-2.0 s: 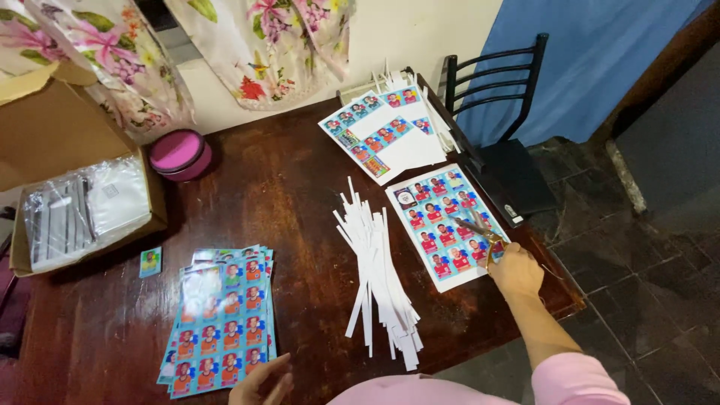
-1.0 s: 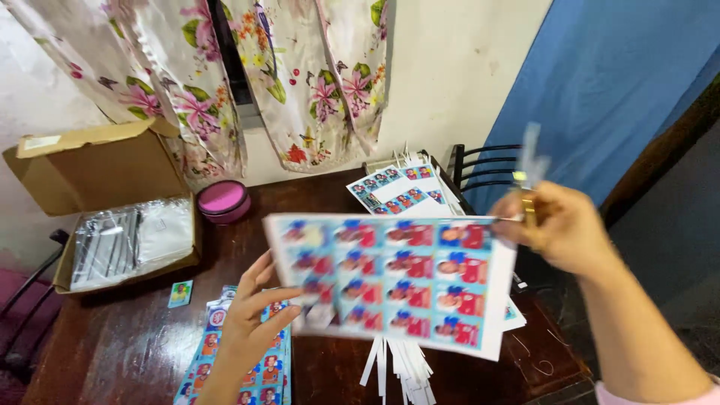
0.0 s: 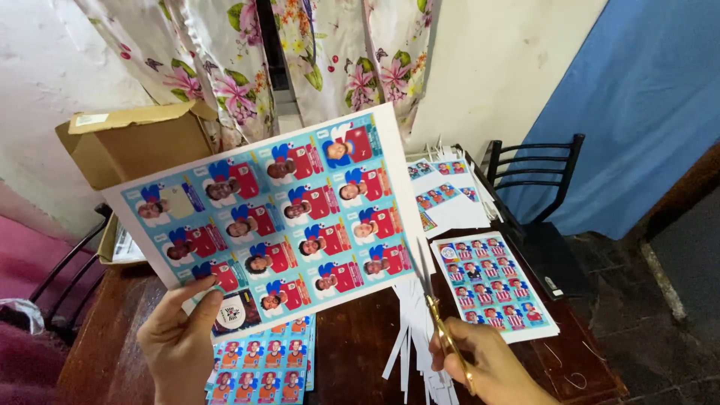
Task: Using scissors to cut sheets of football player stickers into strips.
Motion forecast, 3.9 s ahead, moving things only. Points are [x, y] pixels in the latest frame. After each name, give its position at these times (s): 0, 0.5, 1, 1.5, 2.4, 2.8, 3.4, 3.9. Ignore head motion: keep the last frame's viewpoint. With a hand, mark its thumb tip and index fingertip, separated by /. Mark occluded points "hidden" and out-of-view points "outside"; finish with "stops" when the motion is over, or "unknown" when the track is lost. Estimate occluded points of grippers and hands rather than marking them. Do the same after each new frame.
Panama sticker sheet with red-shirted players: [276, 225] [283, 223] [283, 225] [284, 224] [285, 221] [285, 237] [297, 262] [297, 271]
left hand: [218, 298]/[209, 282] [219, 300]/[211, 283] [218, 306]/[209, 288] [217, 304]/[209, 287] [220, 297]/[213, 280] [219, 303]/[212, 285] [226, 321]/[223, 304] [228, 334]/[222, 318]
right hand: [438, 360]/[435, 355] [454, 366]/[441, 358] [452, 373]/[446, 358] [451, 375]/[449, 365] [434, 367]/[445, 362] [454, 373]/[449, 373] [460, 353]/[430, 359] [441, 364]/[428, 350]

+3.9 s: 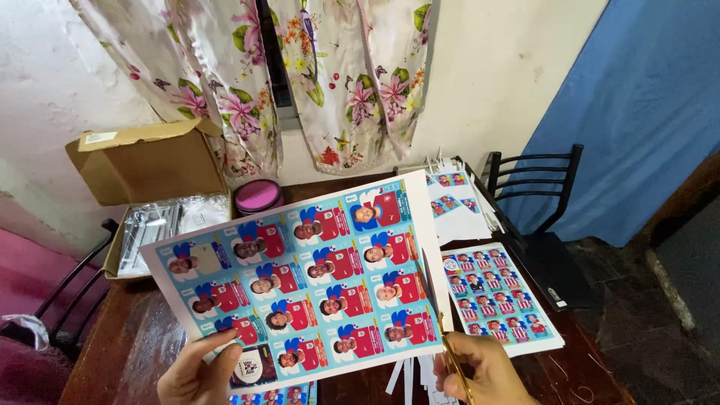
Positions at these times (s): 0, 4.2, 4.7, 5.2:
gold-handled scissors: [442, 330] [443, 317] [433, 356] [417, 270]
Panama sticker sheet with red-shirted players: [304, 287] [333, 306] [335, 350] [361, 321]
left hand: [237, 351]/[231, 335] [271, 383]/[271, 367] [290, 381]/[290, 368] [294, 326]/[298, 316]
right hand: [450, 381]/[435, 366] [424, 343]/[436, 344] [420, 347]/[429, 366] [416, 305]/[421, 288]

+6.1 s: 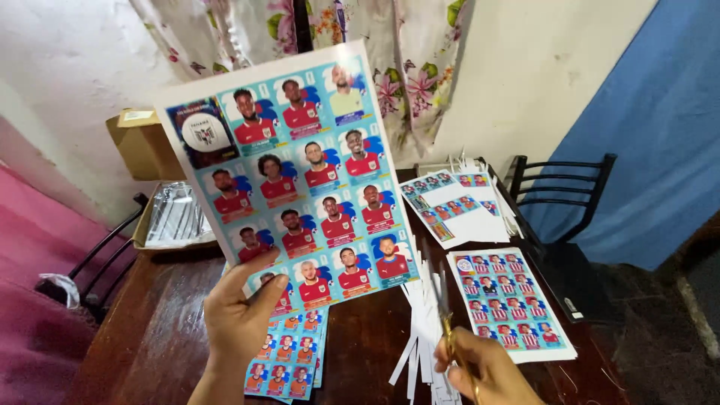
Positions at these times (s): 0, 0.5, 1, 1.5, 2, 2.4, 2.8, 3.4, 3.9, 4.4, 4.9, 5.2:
Panama sticker sheet with red-shirted players: [297, 189] [307, 182] [311, 182] [313, 181] [314, 181] [314, 181] [307, 182] [298, 188] [299, 194] [326, 244] [324, 241] [322, 239]
left hand: [282, 282]/[275, 258] [289, 283]/[280, 257] [291, 286]/[282, 259] [293, 287]/[285, 261] [293, 289]/[284, 262] [295, 289]/[285, 263] [291, 288]/[282, 263] [287, 289]/[277, 262] [282, 292]/[274, 267] [295, 320]/[289, 295] [301, 325]/[294, 301] [300, 324]/[296, 301]
right hand: [449, 367]/[440, 354] [450, 369]/[436, 360] [449, 373]/[441, 361] [449, 370]/[441, 359] [450, 371]/[443, 357] [449, 370]/[441, 357] [444, 379]/[445, 369] [430, 375]/[443, 371] [437, 381]/[450, 381] [450, 361]/[422, 354] [432, 365]/[425, 345] [430, 364]/[426, 348]

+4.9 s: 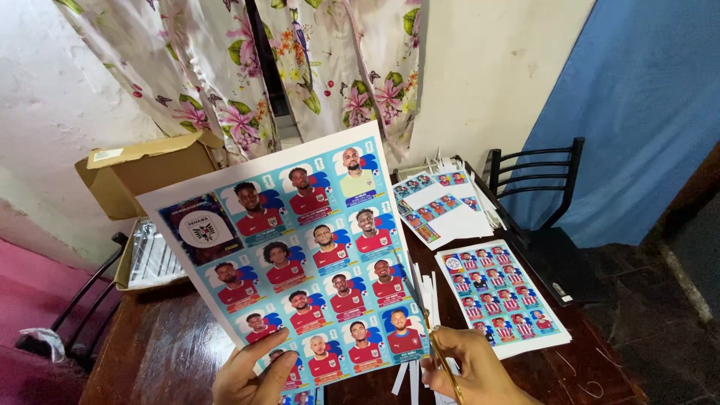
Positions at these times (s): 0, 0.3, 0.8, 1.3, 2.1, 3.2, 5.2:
gold-handled scissors: [430, 333] [429, 333] [428, 329] [427, 330] [422, 310] [434, 320] [446, 304]
Panama sticker sheet with red-shirted players: [304, 268] [302, 265] [296, 266] [297, 267] [316, 286] [323, 298] [342, 317]
left hand: [291, 357]/[281, 334] [290, 356]/[282, 334] [287, 354]/[280, 333] [288, 355]/[281, 334] [289, 369]/[283, 343] [297, 382]/[290, 362] [312, 398]/[306, 373]
right hand: [426, 377]/[418, 357] [423, 377]/[419, 360] [420, 376]/[434, 373] [420, 375]/[431, 370] [430, 366]/[420, 353] [424, 364]/[421, 350] [440, 341]/[429, 331]

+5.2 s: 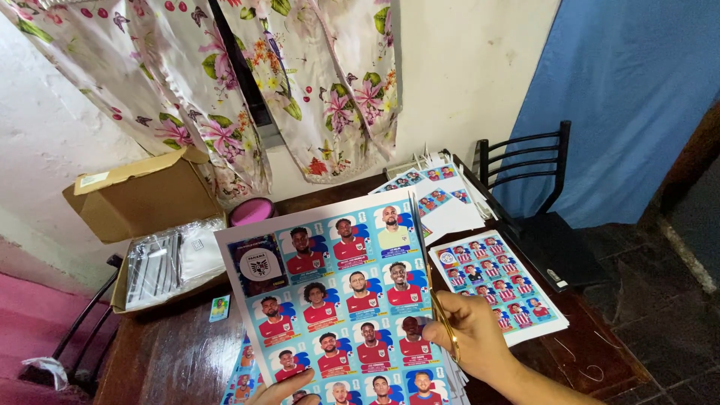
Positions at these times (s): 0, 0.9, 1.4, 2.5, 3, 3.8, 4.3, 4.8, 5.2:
gold-handled scissors: [433, 297] [424, 290] [423, 253] [448, 324] [434, 319] stops
Panama sticker sheet with red-shirted players: [340, 317] [359, 319] [327, 331] [263, 252] [269, 248] stops
left hand: [313, 399]/[307, 374] [336, 383]/[334, 359] [282, 385]/[290, 372] [230, 337]/[216, 311] [230, 331]/[218, 305] stops
right hand: [428, 334]/[420, 325] [411, 306]/[420, 318] [407, 288]/[422, 271] [455, 365]/[447, 348] [451, 375]/[437, 361] [451, 381]/[443, 354] [457, 387]/[441, 359] [444, 383]/[446, 374] [436, 380]/[450, 382]

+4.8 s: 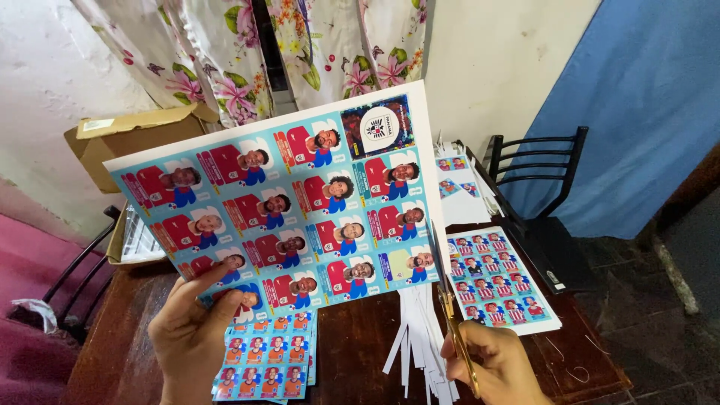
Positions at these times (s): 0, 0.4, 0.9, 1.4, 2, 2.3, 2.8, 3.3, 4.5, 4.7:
gold-handled scissors: [448, 304] [446, 305] [445, 312] [445, 309] [447, 311] [445, 308] [445, 319] [453, 298] [450, 297] [448, 288]
Panama sticker sheet with red-shirted players: [292, 209] [288, 211] [293, 225] [314, 269] [308, 271] [301, 269] [295, 267] [317, 297] [323, 302] [331, 298]
left hand: [239, 295]/[231, 266] [238, 294]/[229, 268] [240, 307]/[232, 278] [255, 339]/[250, 312] [254, 341]/[244, 318] [244, 337]/[238, 317] [247, 334]/[244, 317] [260, 355]/[256, 334] [270, 351]/[265, 331] [273, 347]/[268, 329]
right hand: [449, 367]/[450, 359] [441, 363]/[454, 367] [471, 365]/[454, 370] [455, 353]/[422, 320] [441, 361]/[435, 342] [436, 358]/[444, 349] [432, 355]/[444, 353] [458, 341]/[425, 311] [435, 333]/[448, 336] [435, 328]/[450, 336]

